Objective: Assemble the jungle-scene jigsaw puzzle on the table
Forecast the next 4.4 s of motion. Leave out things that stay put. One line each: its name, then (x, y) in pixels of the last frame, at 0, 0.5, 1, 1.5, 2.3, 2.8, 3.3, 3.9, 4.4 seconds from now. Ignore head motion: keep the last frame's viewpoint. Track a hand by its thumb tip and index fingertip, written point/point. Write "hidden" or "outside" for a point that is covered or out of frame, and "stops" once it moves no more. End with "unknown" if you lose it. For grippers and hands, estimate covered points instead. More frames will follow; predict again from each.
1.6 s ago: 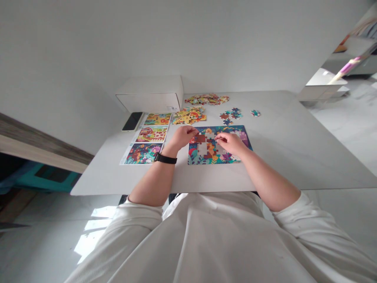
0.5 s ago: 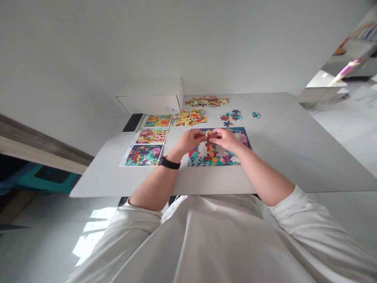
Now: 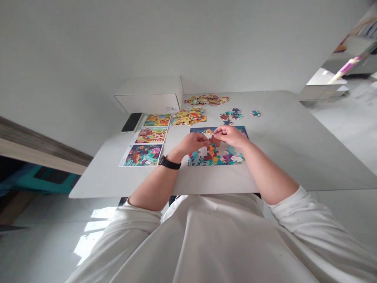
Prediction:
brown jigsaw piece: (214, 141) (214, 142) (211, 143) (208, 139) (202, 131) (201, 132) (202, 138) (208, 144) (207, 144)
left hand: (208, 143)/(208, 146) (210, 141)/(208, 144) (209, 139)/(207, 141) (205, 136)/(203, 139) (197, 131)/(196, 133) (197, 131)/(196, 133) (199, 135)/(197, 137) (206, 140)/(206, 143) (206, 145)/(204, 143)
right hand: (212, 137)/(214, 135) (211, 137)/(214, 138) (211, 140)/(215, 140) (221, 120)/(217, 134) (218, 124)/(219, 132) (218, 126)/(219, 132) (218, 129)/(218, 134) (212, 139)/(211, 140) (207, 143)/(211, 141)

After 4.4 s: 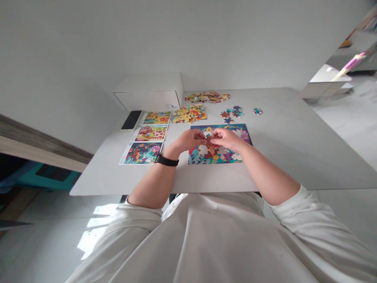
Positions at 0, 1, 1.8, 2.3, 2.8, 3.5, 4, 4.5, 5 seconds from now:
brown jigsaw piece: (208, 142) (203, 150) (207, 135) (208, 142) (207, 144) (202, 136) (204, 136) (208, 134) (204, 139)
left hand: (206, 143)/(204, 141) (201, 145)/(200, 147) (202, 135)/(201, 138) (201, 134)/(201, 137) (204, 141)/(203, 142) (197, 133)/(197, 136) (199, 133)/(198, 135) (202, 134)/(201, 134) (199, 137)/(199, 137)
right hand: (207, 141)/(211, 140) (207, 149)/(209, 150) (206, 141)/(209, 141) (208, 139)/(210, 140) (206, 141)/(208, 142) (208, 136)/(210, 136) (209, 138)/(209, 136) (209, 138)/(211, 138) (207, 145)/(202, 135)

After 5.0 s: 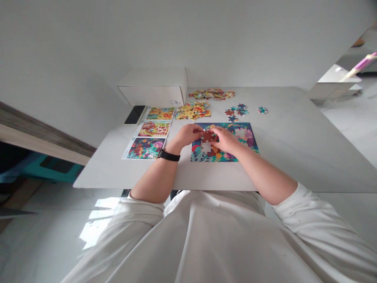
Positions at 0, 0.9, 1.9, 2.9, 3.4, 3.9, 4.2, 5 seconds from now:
left hand: (202, 134)/(202, 134) (197, 136)/(198, 134) (200, 138)/(199, 133) (206, 142)/(209, 139) (199, 133)/(201, 131) (202, 138)/(198, 137) (200, 136)/(198, 137) (195, 116)/(189, 125)
right hand: (210, 142)/(206, 133) (210, 142)/(206, 140) (217, 139)/(208, 136) (217, 141)/(212, 138) (217, 139)/(210, 138) (216, 142)/(208, 143) (214, 144)/(208, 145) (229, 122)/(233, 121)

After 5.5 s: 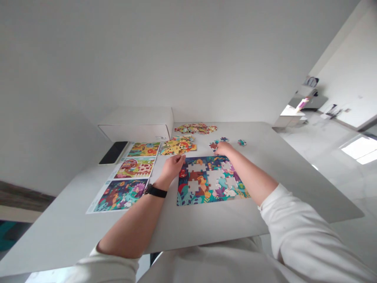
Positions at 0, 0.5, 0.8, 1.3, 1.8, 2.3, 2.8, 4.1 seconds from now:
dark blue jigsaw piece: (217, 152) (217, 152) (217, 152) (217, 152) (219, 151) (218, 151) (210, 146) (211, 159)
left hand: (185, 156)/(180, 164) (186, 157)/(183, 165) (187, 157)/(183, 166) (189, 158)/(184, 167) (189, 159)/(184, 167) (189, 159)/(185, 167) (190, 158)/(186, 164) (191, 157)/(188, 165)
right hand: (215, 155)/(217, 153) (217, 155)/(217, 149) (218, 154)/(219, 150) (221, 154)/(219, 151) (219, 154)/(217, 146) (220, 156)/(214, 149) (211, 145)/(211, 147) (215, 157)/(218, 161)

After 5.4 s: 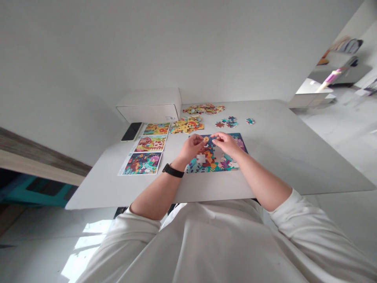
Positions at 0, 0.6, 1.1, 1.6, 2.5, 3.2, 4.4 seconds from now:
left hand: (209, 141)/(202, 141) (202, 140)/(201, 136) (204, 149)/(207, 144) (205, 152)/(210, 147) (205, 152)/(209, 147) (205, 152)/(209, 147) (210, 154)/(212, 146)

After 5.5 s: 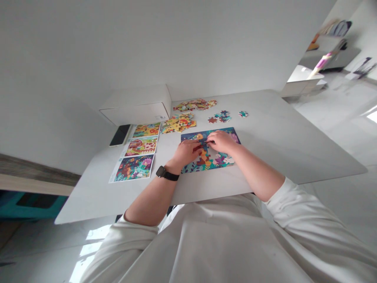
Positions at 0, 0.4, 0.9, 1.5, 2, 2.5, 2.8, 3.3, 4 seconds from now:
teal patterned jigsaw piece: (243, 114) (243, 114) (243, 114) (243, 114) (243, 114) (243, 114) (240, 115) (234, 115) (222, 113)
left hand: (201, 150)/(203, 145) (201, 150)/(203, 145) (201, 150)/(203, 145) (201, 151)/(202, 145) (201, 151)/(204, 144) (198, 139)/(199, 144) (199, 138)/(199, 142) (202, 140)/(200, 141) (202, 127)/(202, 122)
right hand: (208, 143)/(205, 143) (208, 144)/(203, 143) (207, 148)/(204, 145) (207, 148)/(205, 146) (207, 150)/(206, 148) (207, 143)/(205, 143) (232, 114)/(229, 113) (236, 118)/(235, 115) (224, 118)/(224, 109)

